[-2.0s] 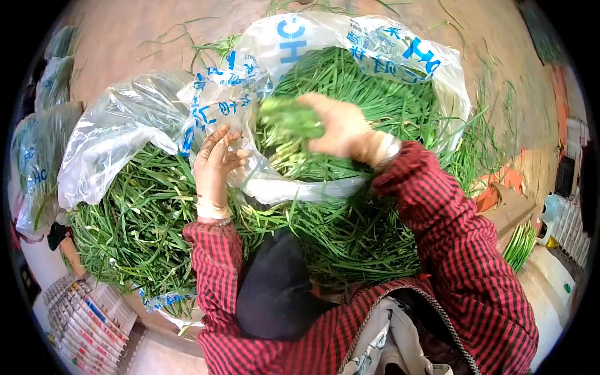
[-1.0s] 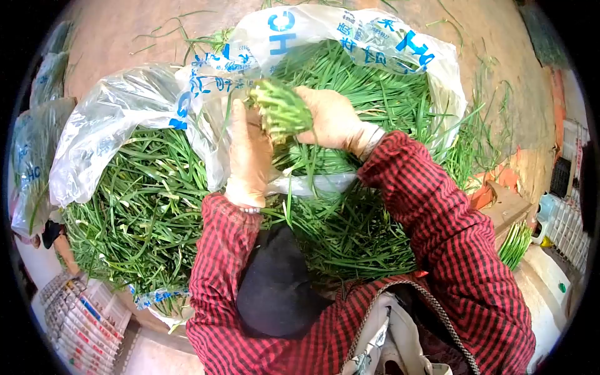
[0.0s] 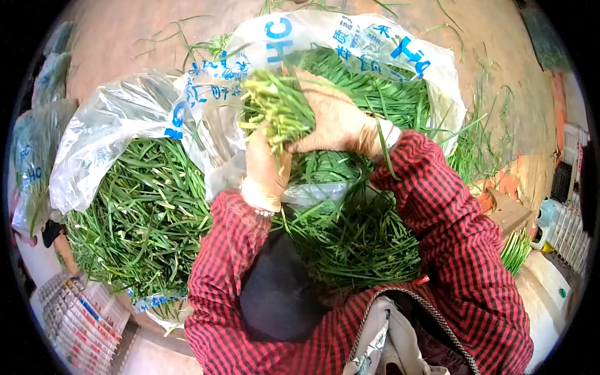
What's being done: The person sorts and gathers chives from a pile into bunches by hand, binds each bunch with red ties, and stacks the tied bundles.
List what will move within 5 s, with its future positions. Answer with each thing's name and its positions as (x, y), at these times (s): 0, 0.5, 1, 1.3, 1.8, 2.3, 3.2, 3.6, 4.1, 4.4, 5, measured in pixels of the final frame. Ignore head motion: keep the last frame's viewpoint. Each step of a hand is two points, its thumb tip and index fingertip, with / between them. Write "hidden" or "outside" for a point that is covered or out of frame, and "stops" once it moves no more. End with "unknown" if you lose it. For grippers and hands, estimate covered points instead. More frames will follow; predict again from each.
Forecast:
bunch of green chives: (283, 114) (334, 84) (288, 116) (304, 81) (516, 165) (514, 339) (438, 331) (450, 313) (450, 311) (452, 308) (451, 300)
left hand: (263, 120)/(281, 110) (285, 132)/(275, 110) (253, 109)/(274, 92) (249, 93)/(264, 73) (310, 150)/(298, 123) (466, 365)/(522, 297) (438, 348)/(460, 320) (469, 345)/(478, 339) (486, 346)/(497, 343) (489, 342)/(500, 340) outside/(491, 363)
right hand: (290, 147)/(287, 70) (321, 93)/(322, 67) (293, 142)/(284, 83) (303, 107)/(306, 65) unknown

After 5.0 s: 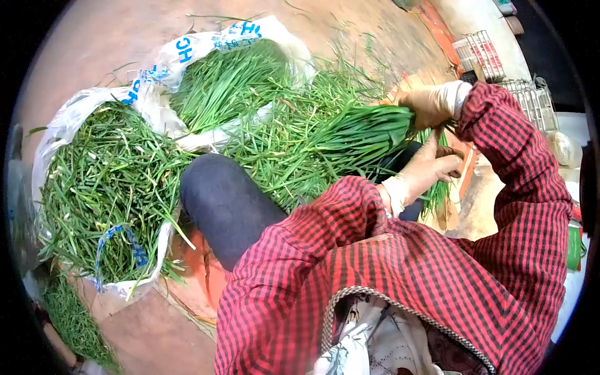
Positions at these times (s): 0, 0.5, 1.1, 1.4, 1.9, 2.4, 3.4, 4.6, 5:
bunch of green chives: (366, 133) (351, 85) (375, 71) (382, 80) (348, 161) (343, 174) (356, 53) (359, 67) (356, 68)
left hand: (458, 155)/(456, 140) (411, 138)/(418, 133) (408, 133)/(426, 141) (390, 123)/(408, 140) (337, 152)/(351, 158) (347, 168)/(351, 171) (400, 47)/(406, 45) (378, 82)/(385, 82) (395, 70)/(397, 68)
right hand: (418, 128)/(400, 109) (406, 79)/(394, 54) (414, 61)/(409, 39) (424, 95)/(421, 79) (349, 206)/(347, 178) (366, 197)/(360, 185) (384, 63)/(376, 46) (384, 73)/(389, 75) (388, 74)/(388, 74)

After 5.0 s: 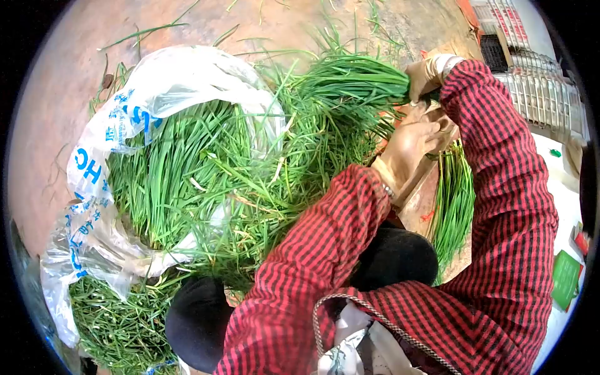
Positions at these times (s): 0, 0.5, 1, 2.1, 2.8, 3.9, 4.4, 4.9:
bunch of green chives: (354, 84) (371, 107) (365, 317) outside outside outside outside outside
left hand: (431, 121)/(433, 108) (401, 216)/(415, 195) (363, 357)/(428, 312) outside outside outside outside outside
right hand: (411, 99)/(409, 91) (455, 120)/(440, 82) (428, 324)/(444, 302) outside/(427, 369) (447, 271)/(430, 254) (401, 285)/(390, 261) (324, 355)/(302, 370) (367, 312)/(367, 277)

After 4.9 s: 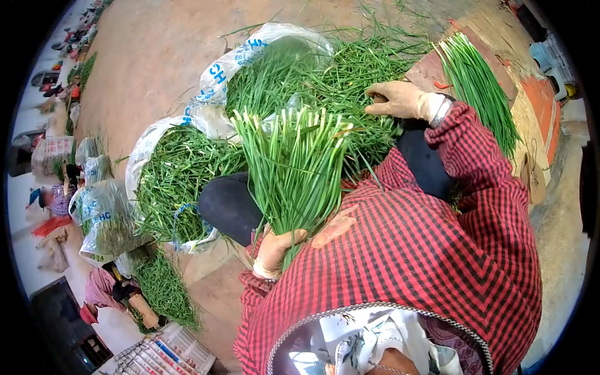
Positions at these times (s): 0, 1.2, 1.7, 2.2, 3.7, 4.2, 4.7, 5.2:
bunch of green chives: (293, 176) (292, 176) (289, 181) (282, 180) (280, 173) (292, 170) (300, 166) (294, 162)
left hand: (304, 233)/(307, 215) (296, 237)/(298, 214) (293, 244)/(295, 215) (289, 244)/(293, 214) (292, 227)/(294, 213) (307, 224)/(304, 207) (309, 224)/(308, 205) (302, 225)/(299, 202)
right hand: (369, 109)/(370, 91) (313, 125)/(312, 115) (357, 98)/(352, 91) (387, 49)/(381, 46) (397, 71)/(385, 65) (313, 145)/(318, 134) (336, 93)/(332, 81) (340, 97)/(338, 94)

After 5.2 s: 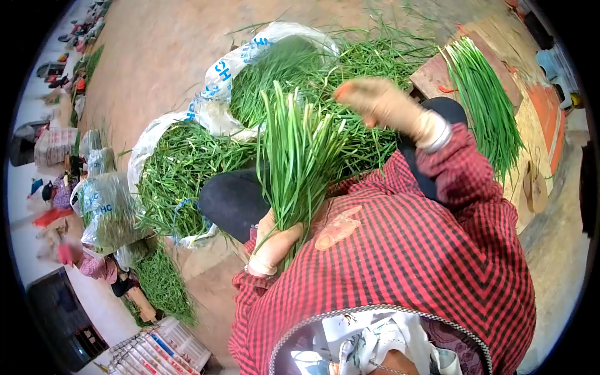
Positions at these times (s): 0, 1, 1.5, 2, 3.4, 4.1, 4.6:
bunch of green chives: (295, 161) (272, 175) (279, 184) (283, 187) (287, 185) (283, 183) (283, 177)
left hand: (300, 225)/(299, 201) (248, 233)/(240, 189) (244, 235)/(253, 193) (248, 236)/(258, 198) (250, 229)/(250, 204) (252, 228)/(250, 203) (254, 221)/(243, 197)
right hand: (342, 97)/(341, 95) (362, 83)/(364, 81) (326, 155)/(332, 146) (310, 154)/(322, 123) (331, 140)/(336, 128) (317, 179)/(326, 166) (331, 142)/(327, 112)

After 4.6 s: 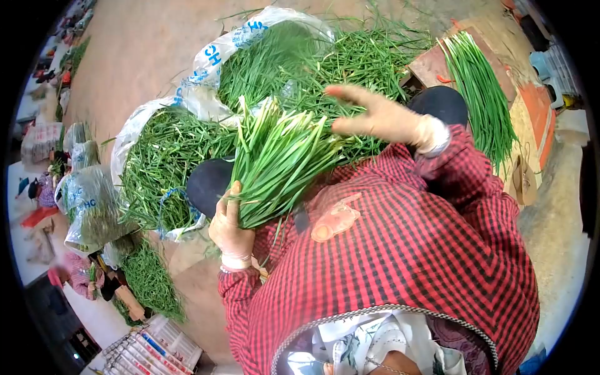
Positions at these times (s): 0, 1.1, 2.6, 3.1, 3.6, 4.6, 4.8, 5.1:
bunch of green chives: (279, 161) (277, 168) (275, 164) (281, 171) (307, 175) (314, 180) (312, 176) (288, 165)
left hand: (248, 209)/(237, 183) (241, 217)/(237, 187) (249, 208)/(235, 180) (247, 215)/(240, 188) (257, 215)/(269, 189) (260, 219)/(277, 189) (261, 221)/(275, 189) (256, 209)/(239, 183)
right hand: (337, 122)/(330, 93) (354, 81)/(351, 81) (398, 47)/(392, 43) (342, 129)/(339, 123) (312, 109)/(312, 98) (312, 136)/(307, 127) (329, 110)/(325, 101) (377, 45)/(379, 48)

